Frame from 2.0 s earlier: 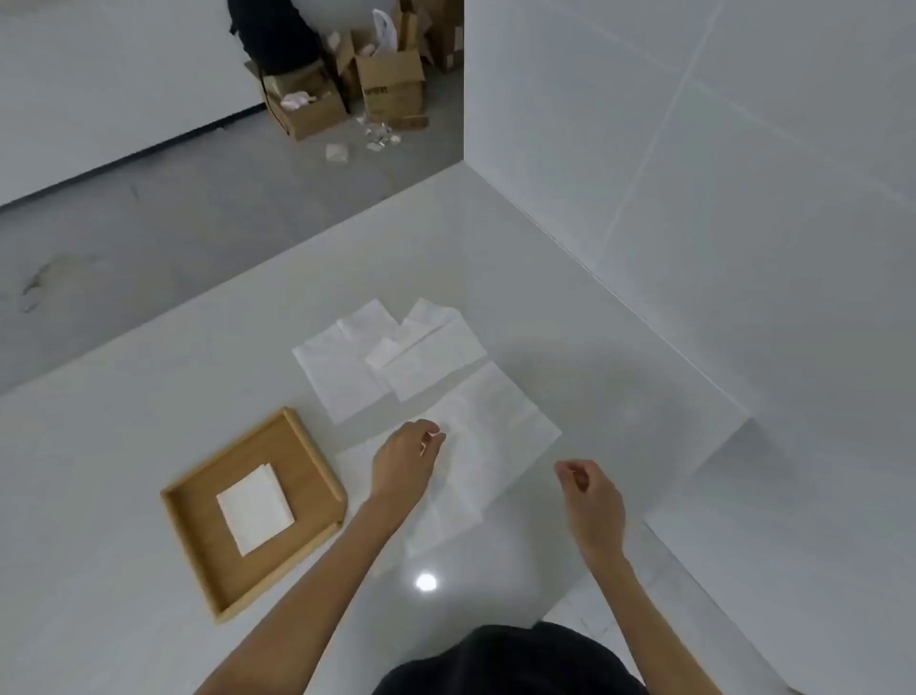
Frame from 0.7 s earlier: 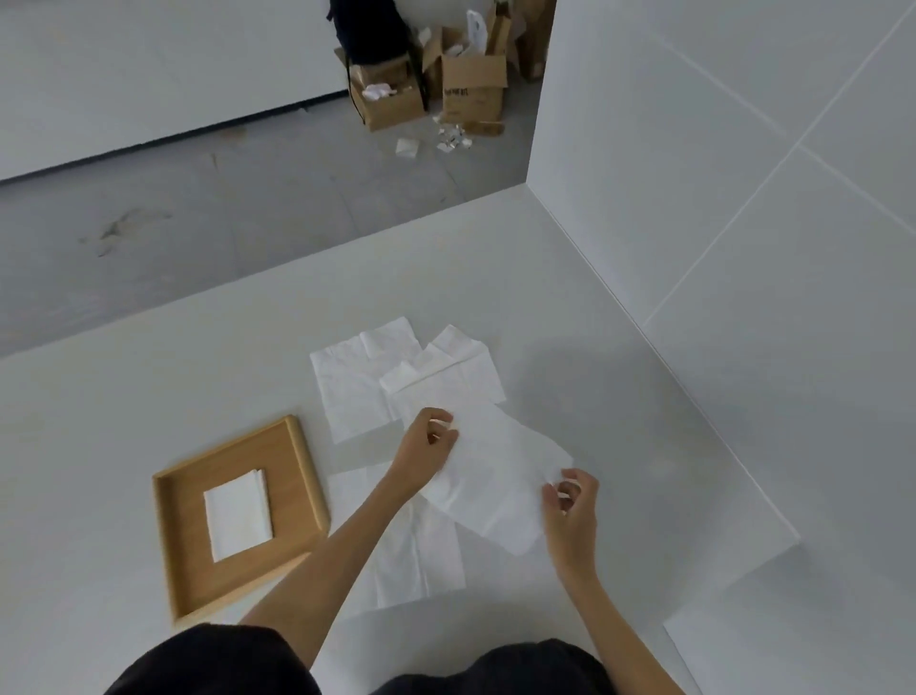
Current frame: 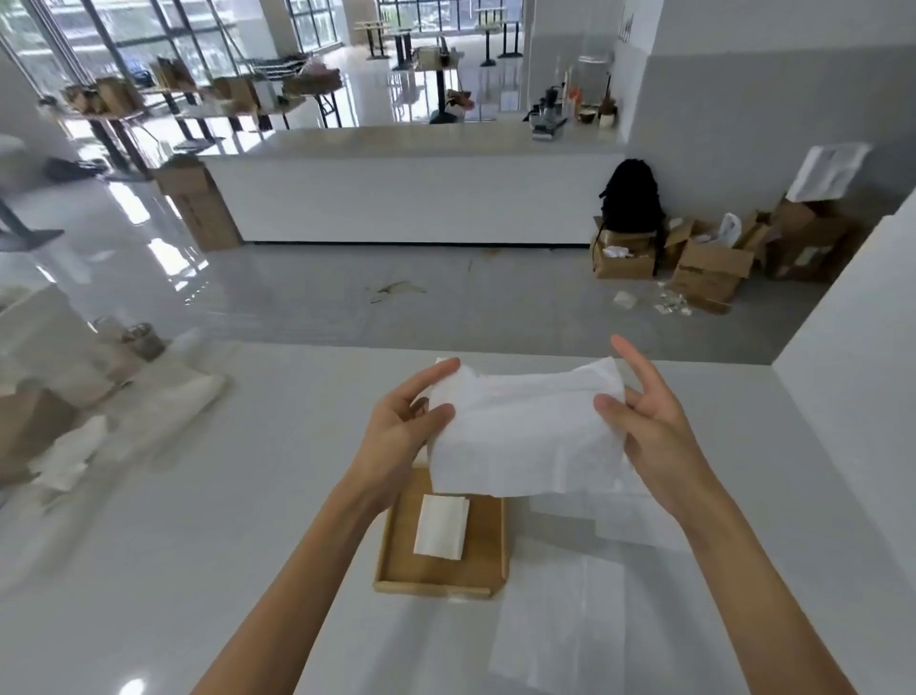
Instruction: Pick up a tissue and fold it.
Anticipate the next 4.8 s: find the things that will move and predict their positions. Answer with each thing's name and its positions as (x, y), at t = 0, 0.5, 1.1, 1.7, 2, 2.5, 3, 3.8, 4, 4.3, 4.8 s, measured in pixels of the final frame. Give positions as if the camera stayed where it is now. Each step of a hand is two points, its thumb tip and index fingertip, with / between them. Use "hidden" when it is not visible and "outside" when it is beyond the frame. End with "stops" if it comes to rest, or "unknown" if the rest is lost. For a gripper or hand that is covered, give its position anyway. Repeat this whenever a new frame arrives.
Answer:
white paper tissue: (527, 430) (501, 382) (481, 356) (482, 348) (474, 342) (502, 326) (492, 322) (495, 304) stops
left hand: (450, 409)/(458, 365) (420, 369)/(408, 299) (386, 314)/(393, 297) (392, 307)/(403, 291) (388, 309)/(399, 294) (495, 298)/(506, 302) (467, 275)/(478, 279) (458, 258)/(479, 267) (457, 257)/(480, 272) (459, 259)/(478, 271) (446, 262)/(461, 247)
right hand: (592, 398)/(611, 340) (578, 375)/(597, 306) (565, 324)/(551, 323) (588, 319)/(555, 312) (561, 303)/(558, 289) (480, 255)/(442, 212) (514, 281)/(508, 284) (524, 255)/(517, 263) (533, 257)/(523, 264) (534, 255)/(522, 262) (538, 257)/(521, 243)

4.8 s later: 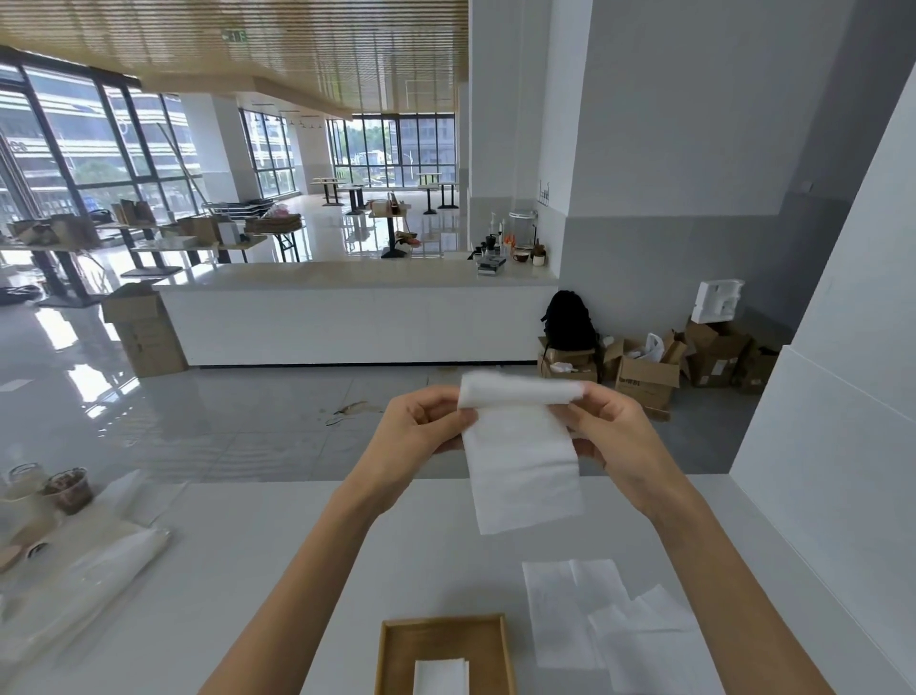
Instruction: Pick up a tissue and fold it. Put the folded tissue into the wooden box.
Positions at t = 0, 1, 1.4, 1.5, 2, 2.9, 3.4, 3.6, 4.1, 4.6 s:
white paper tissue: (521, 451) (514, 444) (513, 444) (513, 445) (512, 445) (488, 498) (439, 527) (434, 524) outside outside
left hand: (472, 411)/(485, 397) (482, 422)/(480, 403) (471, 428)/(479, 413) (468, 425)/(477, 414) (462, 409)/(484, 421) (481, 486)/(507, 486) (418, 520)/(444, 506) (418, 517)/(438, 508) outside/(430, 664) outside/(429, 677)
right hand: (554, 404)/(540, 393) (531, 424)/(525, 410) (535, 418)/(525, 406) (539, 418)/(526, 412) (558, 431)/(526, 428) (482, 427)/(454, 402) (461, 484)/(456, 465) (443, 517)/(449, 479) (453, 691)/(441, 665) outside/(450, 679)

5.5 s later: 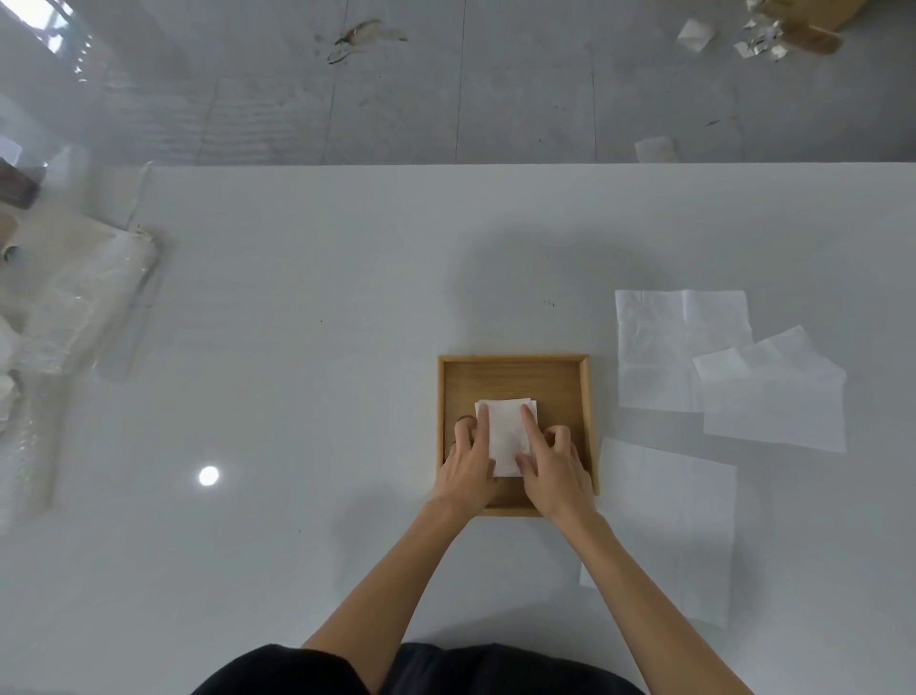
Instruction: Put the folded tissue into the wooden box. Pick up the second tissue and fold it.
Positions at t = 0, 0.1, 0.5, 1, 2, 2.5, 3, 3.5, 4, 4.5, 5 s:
white paper tissue: (664, 529) (664, 529) (664, 529) (714, 552) outside hidden outside outside hidden hidden hidden
left hand: (491, 463)/(479, 403) (492, 456)/(483, 403) (641, 455)/(652, 448) (670, 462)/(667, 448) (697, 460)/(809, 418) unknown
right hand: (521, 453)/(532, 404) (541, 452)/(552, 409) (669, 606)/(665, 620) (656, 592)/(641, 603) outside unknown

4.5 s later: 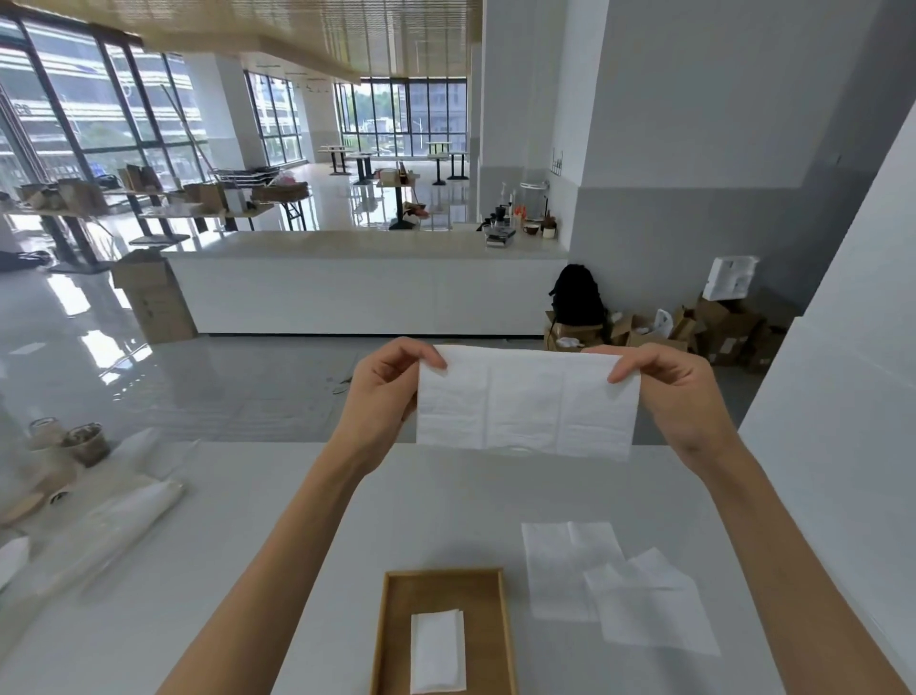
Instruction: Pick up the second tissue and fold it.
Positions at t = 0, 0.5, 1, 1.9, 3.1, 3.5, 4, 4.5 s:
white paper tissue: (527, 401) (507, 393) (515, 395) (515, 421) (528, 390) (517, 377) (513, 381) (499, 417)
left hand: (426, 369)/(439, 370) (411, 348)/(431, 340) (433, 355)/(436, 336) (489, 386)/(497, 381) (486, 374)/(484, 352) (475, 359)/(475, 336) (455, 362)/(468, 346) (463, 408)/(461, 397)
right hand: (612, 372)/(613, 382) (606, 362)/(575, 362) (579, 368)/(587, 324) (544, 388)/(528, 395) (581, 332)/(554, 328) (535, 368)/(531, 346) (547, 369)/(530, 371) (539, 381)/(518, 373)

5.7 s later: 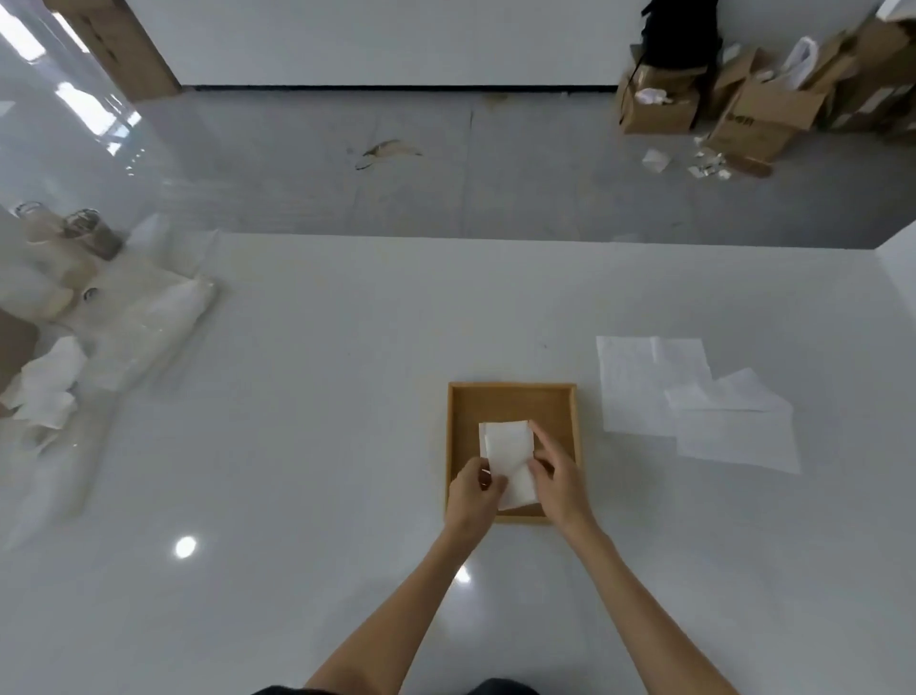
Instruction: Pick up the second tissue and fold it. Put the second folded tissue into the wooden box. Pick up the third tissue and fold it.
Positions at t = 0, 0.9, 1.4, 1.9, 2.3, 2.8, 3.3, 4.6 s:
white paper tissue: (733, 423) (733, 423) (733, 423) (733, 427) (755, 426) (783, 440) (768, 410) (795, 295)
left hand: (501, 479)/(499, 474) (495, 473)/(489, 432) (638, 408)/(638, 401) (732, 384)/(723, 368) (763, 380)/(760, 378) (838, 349)/(850, 345) outside (556, 231)/(669, 273)
right hand: (532, 462)/(533, 421) (517, 461)/(522, 429) (724, 477)/(718, 472) (784, 468)/(796, 483) (796, 472)/(800, 473) (848, 525)/(872, 485) outside/(900, 363) outside

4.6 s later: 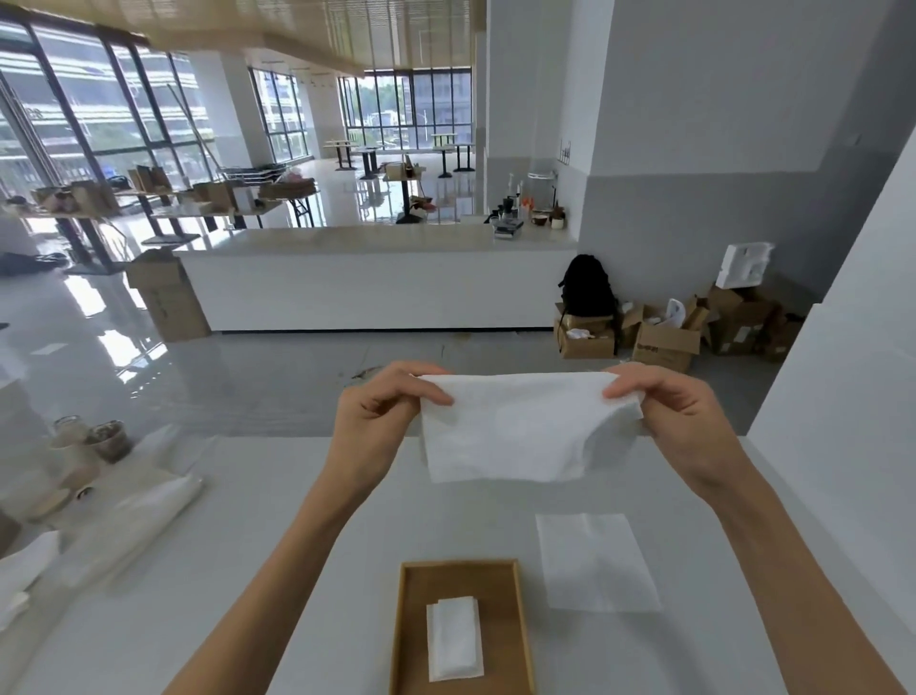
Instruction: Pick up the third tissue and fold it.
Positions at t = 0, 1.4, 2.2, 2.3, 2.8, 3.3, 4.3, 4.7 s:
white paper tissue: (527, 426) (537, 417) (528, 439) (520, 442) (513, 460) (513, 451) (510, 458) (514, 442)
left hand: (416, 400)/(442, 408) (423, 409)/(436, 408) (508, 424)/(518, 420) (506, 428)/(511, 424) (473, 414)/(493, 433) (473, 421)/(493, 411) (460, 400)/(473, 386) (484, 427)/(486, 411)
right hand: (620, 397)/(604, 392) (600, 365)/(593, 343) (587, 384)/(549, 421) (559, 415)/(537, 430) (544, 405)/(528, 424) (541, 414)/(536, 403) (535, 429)/(541, 391) (538, 421)/(549, 375)

